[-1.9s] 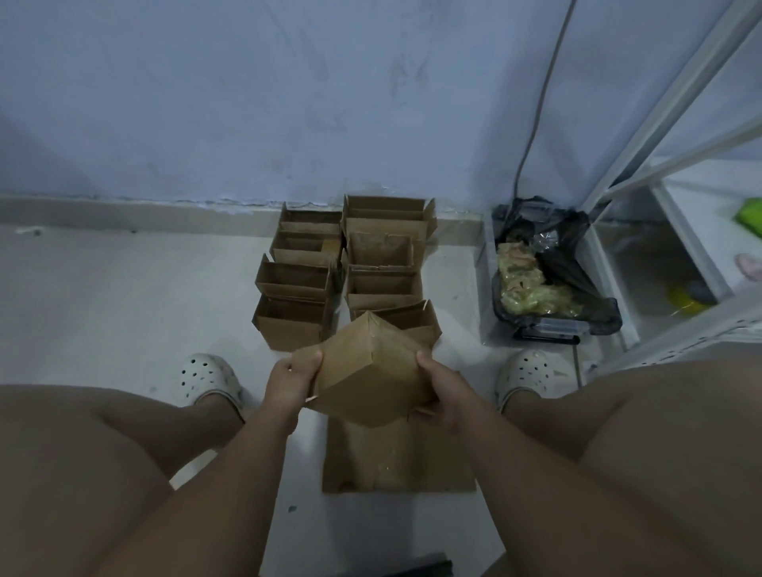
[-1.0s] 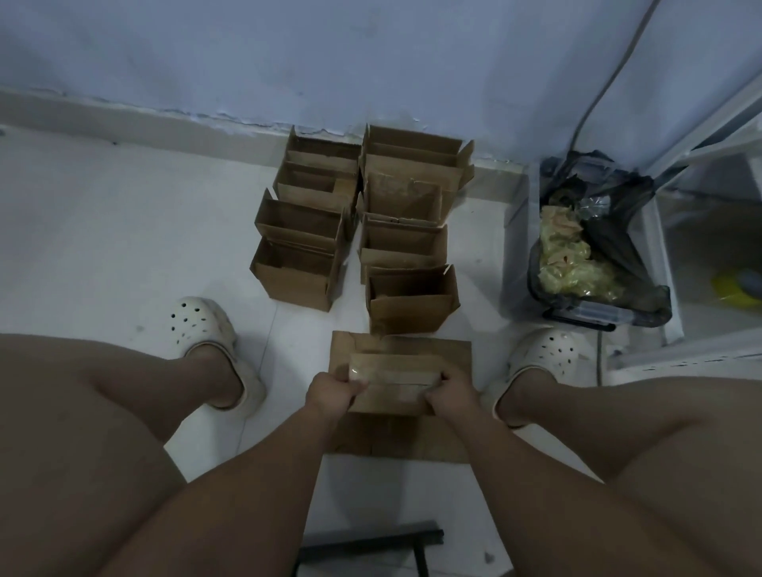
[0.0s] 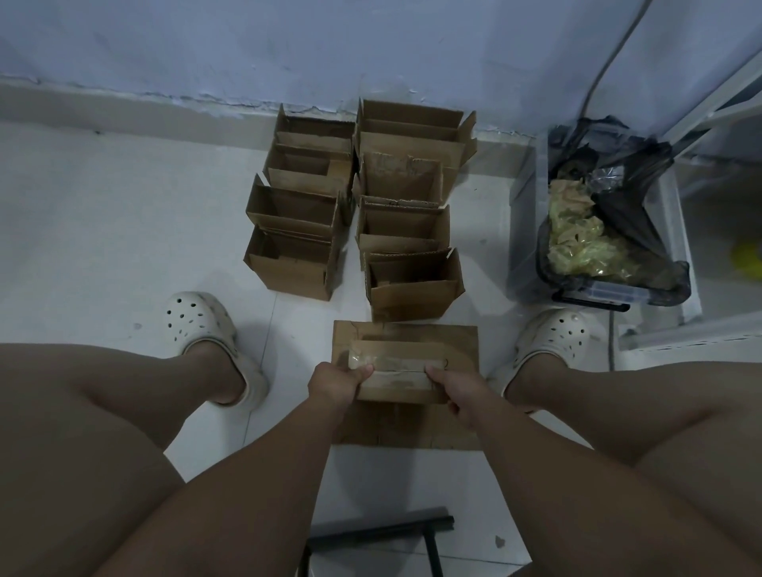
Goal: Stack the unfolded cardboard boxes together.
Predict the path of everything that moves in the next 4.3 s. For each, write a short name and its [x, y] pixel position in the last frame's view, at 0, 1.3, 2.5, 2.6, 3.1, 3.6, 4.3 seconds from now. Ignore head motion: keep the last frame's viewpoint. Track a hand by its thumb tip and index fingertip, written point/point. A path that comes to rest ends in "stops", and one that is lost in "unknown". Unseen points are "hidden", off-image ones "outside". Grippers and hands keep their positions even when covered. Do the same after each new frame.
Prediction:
left hand: [371, 362]/[350, 379] [367, 361]/[349, 371] [367, 362]/[347, 372] [369, 361]/[349, 372] [406, 394]/[410, 353] [399, 394]/[413, 354] [399, 396]/[413, 356]
right hand: [424, 365]/[435, 378] [421, 367]/[436, 380] [421, 373]/[432, 385] [427, 374]/[434, 384] [440, 392]/[433, 391] [432, 388]/[434, 390] [434, 389]/[432, 389]

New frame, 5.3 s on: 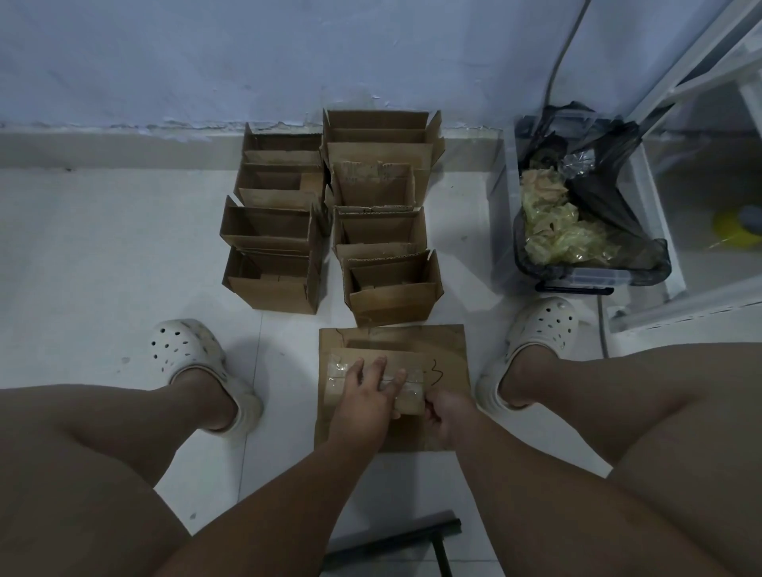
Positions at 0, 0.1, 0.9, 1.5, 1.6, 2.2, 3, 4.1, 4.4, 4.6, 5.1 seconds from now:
strip of clear packing tape: [388, 378] [388, 378] [389, 377] [390, 380] [391, 379] [392, 381] [405, 382] [399, 390] stops
right hand: [424, 399]/[420, 399] [424, 400]/[421, 399] [423, 397]/[418, 398] [422, 398]/[410, 398] [424, 399]/[410, 397] [423, 382]/[421, 386] [438, 390]/[429, 384] [413, 396]/[420, 401] [394, 418]/[405, 418] [416, 396]/[414, 404] [416, 394]/[396, 360]

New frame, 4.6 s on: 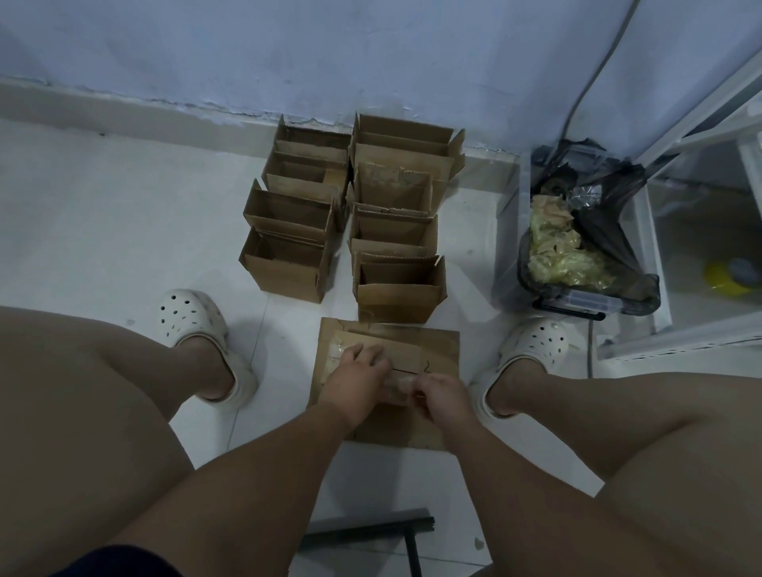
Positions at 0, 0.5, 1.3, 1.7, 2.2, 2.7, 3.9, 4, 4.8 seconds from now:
strip of clear packing tape: [396, 383] [391, 384] [356, 358] [342, 346] [288, 344] [327, 345] [382, 354] [385, 338] [466, 275]
left hand: [380, 385]/[392, 356] [383, 390]/[394, 358] [373, 363]/[347, 345] [341, 355]/[335, 348] [305, 361]/[302, 352] [331, 346]/[330, 362] [374, 318]/[378, 320] [369, 328]/[370, 319] [360, 345]/[367, 352]
right hand: [410, 388]/[409, 394] [410, 387]/[395, 353] [395, 391]/[385, 351] [401, 389]/[389, 345] [392, 386]/[379, 342] [385, 388]/[372, 347] [381, 347]/[382, 334] [393, 341]/[389, 338] [446, 301]/[435, 280]

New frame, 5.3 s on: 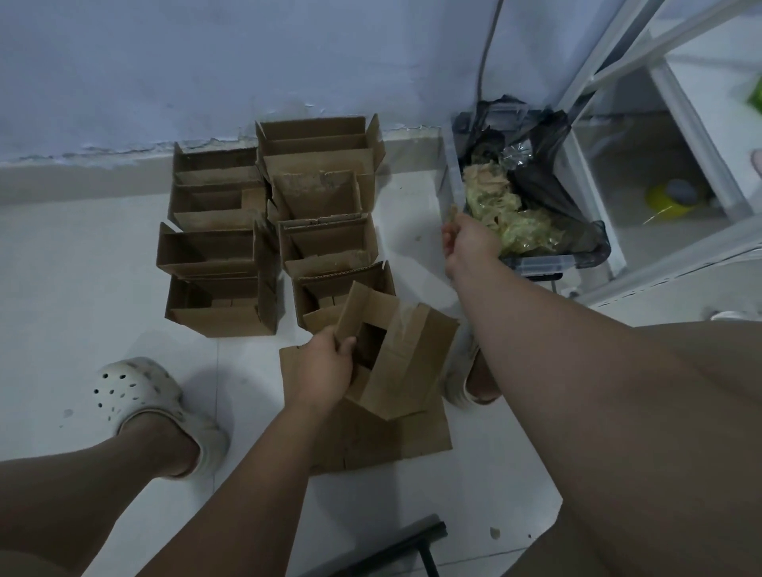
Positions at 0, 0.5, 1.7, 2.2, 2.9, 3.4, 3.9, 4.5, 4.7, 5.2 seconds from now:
small brown cardboard box: [393, 352] [398, 334] [396, 339] [386, 380] [384, 375] [371, 349] [390, 376] [395, 394] [396, 391] [389, 389]
strip of clear packing tape: [452, 218] [523, 191] hidden hidden hidden hidden hidden hidden hidden hidden
left hand: [351, 332]/[354, 339] [351, 321]/[354, 326] [340, 333]/[346, 325] [342, 313]/[337, 344] [360, 335]/[356, 349] [335, 320]/[337, 333] [338, 340]/[346, 342] [354, 355]/[359, 364] [345, 334]/[356, 346] [341, 340]/[346, 329]
right hand: [449, 217]/[447, 217] [516, 190]/[508, 213] [401, 264]/[428, 274] [424, 307]/[429, 302] [422, 306]/[420, 310] [423, 299]/[422, 302] [426, 301]/[420, 307] [423, 310]/[414, 313] [431, 308]/[423, 310] [434, 316]/[426, 318]

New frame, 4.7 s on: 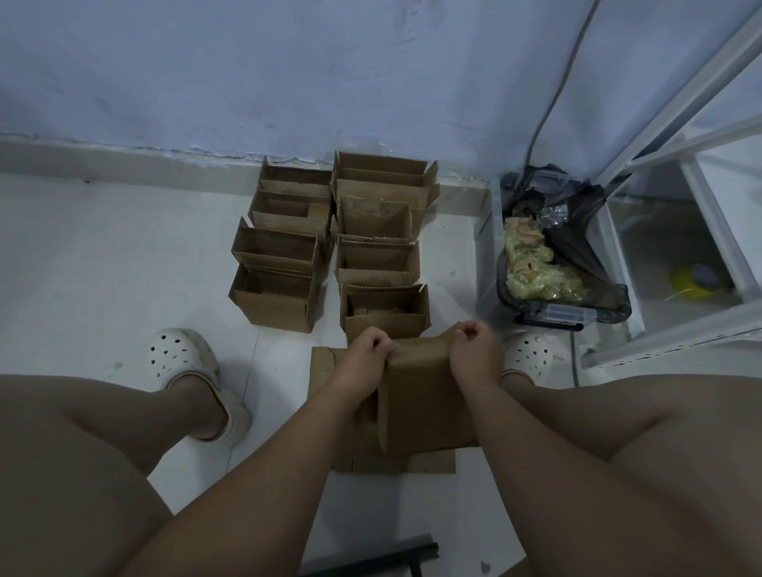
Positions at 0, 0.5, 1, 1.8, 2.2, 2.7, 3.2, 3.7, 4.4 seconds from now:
small brown cardboard box: [421, 395] [415, 393] [414, 393] [412, 405] [409, 396] [406, 379] [393, 417] [403, 413] [400, 393]
left hand: [387, 335]/[395, 347] [381, 341]/[387, 331] [374, 336]/[378, 339] [386, 320]/[389, 324] [395, 316]/[399, 322] [407, 311]/[402, 320] [386, 332]/[386, 338] [395, 334]/[393, 339] [338, 303]/[343, 327]
right hand: [463, 329]/[456, 329] [464, 337]/[457, 337] [470, 343]/[464, 342] [461, 365]/[456, 365] [461, 368]/[460, 365] [453, 353]/[444, 361] [381, 350]/[381, 333] [409, 330]/[399, 340] [445, 328]/[432, 334]

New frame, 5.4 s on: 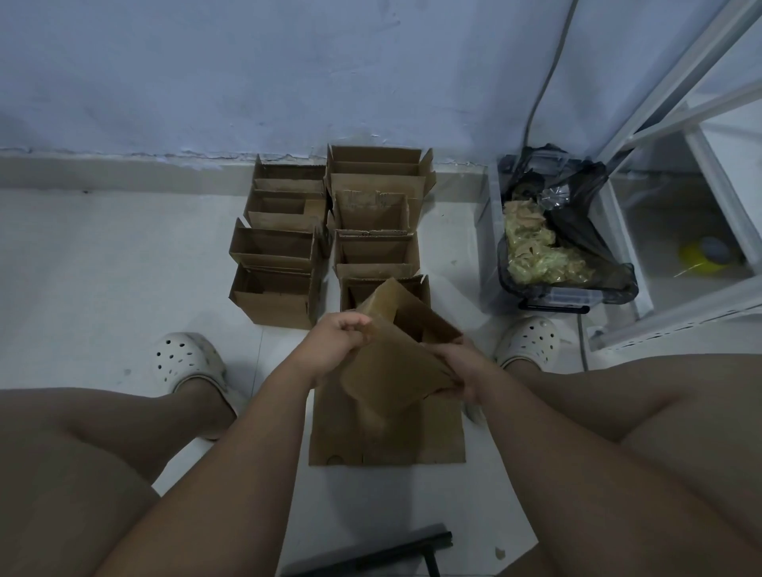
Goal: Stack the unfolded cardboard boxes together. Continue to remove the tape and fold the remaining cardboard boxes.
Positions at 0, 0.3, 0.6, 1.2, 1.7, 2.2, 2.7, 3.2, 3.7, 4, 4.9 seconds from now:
small brown cardboard box: [395, 355] [406, 363] [403, 371] [396, 377] [400, 378] [377, 400] [391, 407] [392, 380] [407, 392] [410, 401] [381, 397]
left hand: [368, 330]/[385, 328] [389, 337]/[381, 365] [381, 366]/[354, 338] [347, 370]/[356, 372] [348, 376]/[364, 369] [353, 370]/[353, 359] [335, 345]/[349, 349] [354, 370]/[355, 369] [306, 384]/[311, 377] [340, 375]/[346, 380] [312, 395]/[305, 394]
right hand: [415, 348]/[438, 346] [425, 363]/[443, 360] [451, 362]/[445, 367] [442, 365]/[436, 371] [444, 366]/[443, 366] [413, 394]/[424, 398] [412, 355]/[419, 388] [422, 363]/[424, 367] [427, 354]/[405, 336] [423, 364]/[396, 353] [413, 372]/[406, 378]

